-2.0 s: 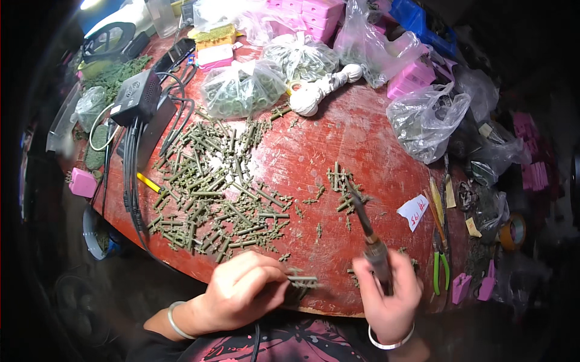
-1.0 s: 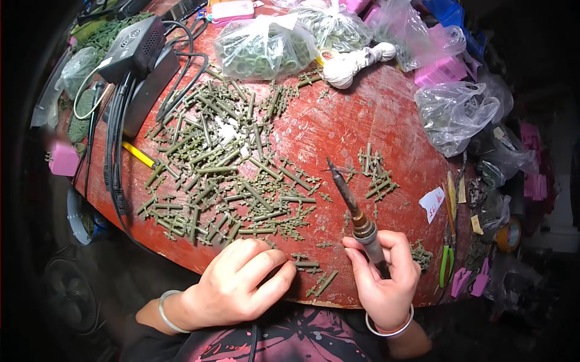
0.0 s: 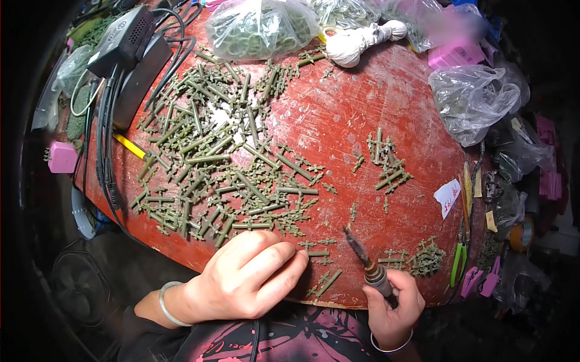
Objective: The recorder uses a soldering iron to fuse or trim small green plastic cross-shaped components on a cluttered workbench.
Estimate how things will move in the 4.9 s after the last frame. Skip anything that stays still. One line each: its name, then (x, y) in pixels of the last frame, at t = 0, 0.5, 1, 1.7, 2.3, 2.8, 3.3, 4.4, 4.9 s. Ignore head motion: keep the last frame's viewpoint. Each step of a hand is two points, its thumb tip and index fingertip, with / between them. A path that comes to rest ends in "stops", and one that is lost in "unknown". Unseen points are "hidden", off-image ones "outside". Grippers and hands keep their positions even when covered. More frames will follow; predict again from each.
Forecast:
soldering iron: (372, 270) (323, 236) (360, 254) (365, 281) (365, 281) (365, 282) (366, 282) (392, 291) (401, 293)
green plastic sprue with crosses: (315, 254) (313, 254) (314, 254) (316, 254) (316, 254) (317, 254) (316, 253) (327, 251) (349, 256)
left hand: (277, 274)/(302, 252) (278, 270)/(301, 253) (277, 274)/(297, 252) (280, 271)/(300, 251) (280, 270)/(301, 253) (281, 270)/(302, 254) (281, 269)/(303, 253) (297, 262)/(302, 260) (327, 266)/(332, 264)
right hand: (359, 286)/(378, 271) (339, 256)/(345, 236) (346, 272)/(371, 252) (362, 292)/(377, 288) (361, 291)/(376, 289) (362, 292)/(378, 290) (362, 293)/(378, 289) (380, 302)/(392, 290) (388, 302)/(399, 293)

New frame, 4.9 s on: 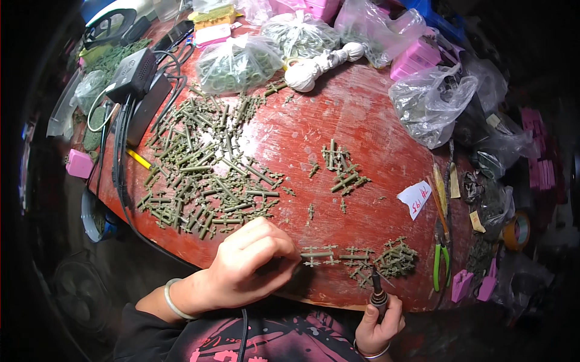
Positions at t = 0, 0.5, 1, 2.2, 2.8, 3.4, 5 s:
soldering iron: (378, 295) (382, 296) (375, 290) (391, 294) (391, 294) (391, 292) (382, 284)
green plastic sprue with crosses: (318, 255) (335, 253) (334, 251) (353, 255) (354, 258) hidden hidden
green plastic sprue with crosses: (346, 182) (346, 182) (346, 182) (346, 182) (348, 199) (343, 244) (339, 254)
left hand: (292, 259)/(291, 254) (307, 256)/(310, 255) (310, 256)/(313, 252) (328, 267)/(334, 260) (325, 205)/(317, 196) (316, 253)/(314, 249) (313, 262)/(311, 257)
right hand: (362, 303)/(377, 297) (374, 304)/(383, 297) (370, 300)/(383, 296) (382, 300)/(391, 294) (380, 300)/(389, 294) (383, 299)/(390, 294) (370, 295)/(384, 292)

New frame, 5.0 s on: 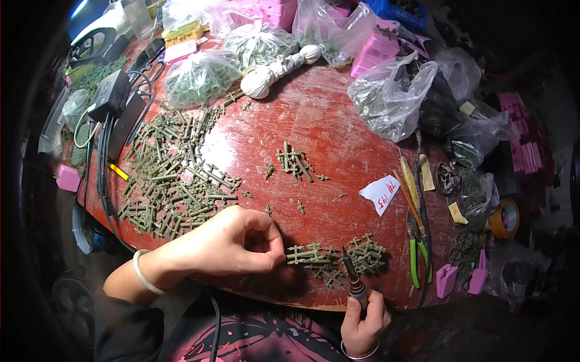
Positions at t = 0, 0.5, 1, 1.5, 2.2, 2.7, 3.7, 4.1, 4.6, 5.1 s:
soldering iron: (356, 284) (349, 281) (349, 282) (370, 292) (371, 292) (372, 292) (273, 152) (270, 182) (297, 206) (269, 212)
green plastic sprue with crosses: (304, 254) (304, 254) (303, 255) (320, 257) (319, 260) (319, 260) hidden hidden hidden hidden
green plastic sprue with crosses: (285, 157) (285, 157) (285, 157) (285, 157) (285, 166) (285, 174) (242, 254) (237, 254) (231, 249) (231, 234)
left hand: (275, 262)/(274, 257) (275, 261)/(274, 258) (275, 262)/(273, 258) (293, 264)/(291, 256) (261, 167)/(265, 161) (265, 183)/(261, 173) (226, 259)/(220, 250) (222, 261)/(216, 252) (216, 257)/(211, 250) (218, 246)/(211, 236)
right hand: (343, 295)/(359, 292) (339, 294)/(358, 289) (338, 294)/(356, 291) (357, 298)/(366, 295) (355, 300)/(369, 293) (355, 299)/(372, 291) (282, 193)/(288, 174) (276, 213)/(283, 201) (285, 237)/(297, 226) (269, 241)/(279, 227)

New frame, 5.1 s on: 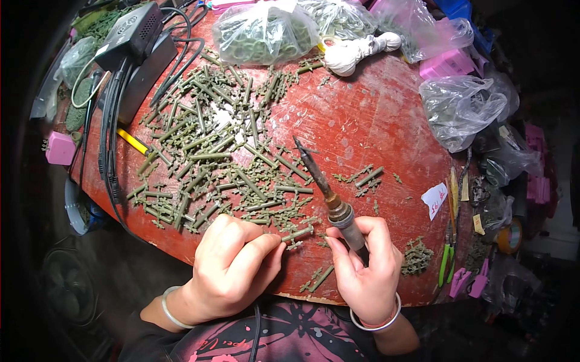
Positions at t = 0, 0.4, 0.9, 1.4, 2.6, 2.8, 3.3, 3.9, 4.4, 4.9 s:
soldering iron: (337, 208) (363, 236) (365, 272) (346, 245) (323, 234) (334, 235) (329, 244) (358, 258) (353, 275) (354, 275)
green plastic sprue with crosses: (297, 233) (310, 232) (311, 230) (300, 240) stops
left hand: (272, 245)/(275, 237) (281, 243)/(289, 233) (280, 239)/(291, 227) (275, 248)/(281, 243) (280, 250)/(280, 244) (280, 249)/(280, 244) (282, 252)/(279, 249) (284, 251)/(281, 249) stops
right hand: (332, 239)/(350, 227) (344, 259)/(364, 252) (353, 289)/(372, 277) (337, 267)/(355, 254) (329, 258)/(340, 241) (332, 258)/(344, 243) (329, 258)/(343, 248) (347, 274)/(363, 262) (354, 287)/(365, 280) (354, 286)/(365, 280)

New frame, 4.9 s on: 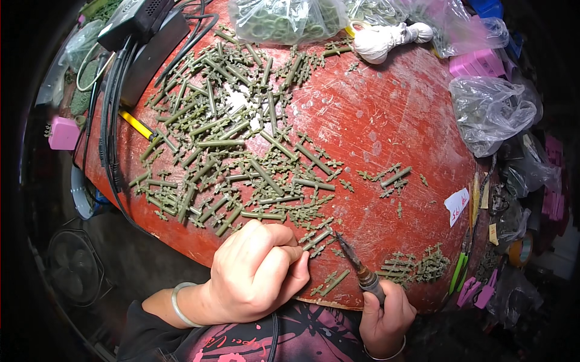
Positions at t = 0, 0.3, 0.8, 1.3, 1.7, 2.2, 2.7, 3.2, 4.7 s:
soldering iron: (366, 278) (366, 278) (366, 278) (370, 279) (371, 279) (372, 279) (375, 281) (396, 299) (415, 301)
green plastic sprue with crosses: (317, 239) (317, 239) (317, 239) (316, 239) (316, 239) (316, 239) (316, 238) (342, 245) (389, 262)
right hand: (365, 290)/(377, 284) (365, 290)/(376, 284) (365, 291)/(377, 284) (367, 290)/(378, 284) (368, 291)/(378, 284) (369, 292)/(379, 284) (369, 294)/(379, 285) (383, 312)/(391, 299) (407, 308)/(403, 299)

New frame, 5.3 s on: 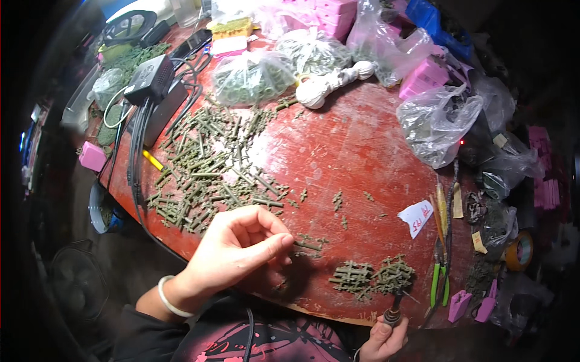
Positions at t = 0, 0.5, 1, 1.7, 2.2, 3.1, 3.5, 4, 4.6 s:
soldering iron: (392, 314) (387, 310) (357, 295) (355, 300) (345, 293) (372, 303) (370, 298) (356, 294) (352, 291)
green plastic sprue with crosses: (307, 245) (309, 253) (311, 255) (313, 256) (311, 256) (321, 247) (320, 241) stops
left hand: (287, 238)/(285, 237) (282, 256)/(281, 252) (285, 256)/(286, 251) (287, 260)/(288, 256) (282, 260)/(285, 256) (296, 245)/(295, 247) (294, 234)/(293, 239) (298, 236)/(295, 241) (296, 235)/(299, 243)
right hand: (381, 321)/(381, 315) (378, 317)/(379, 310) (352, 306)/(365, 298) (347, 307)/(361, 299) (341, 308)/(357, 299) (359, 313)/(367, 306) (357, 310)/(366, 303) (344, 306)/(360, 297) (341, 303)/(358, 296)

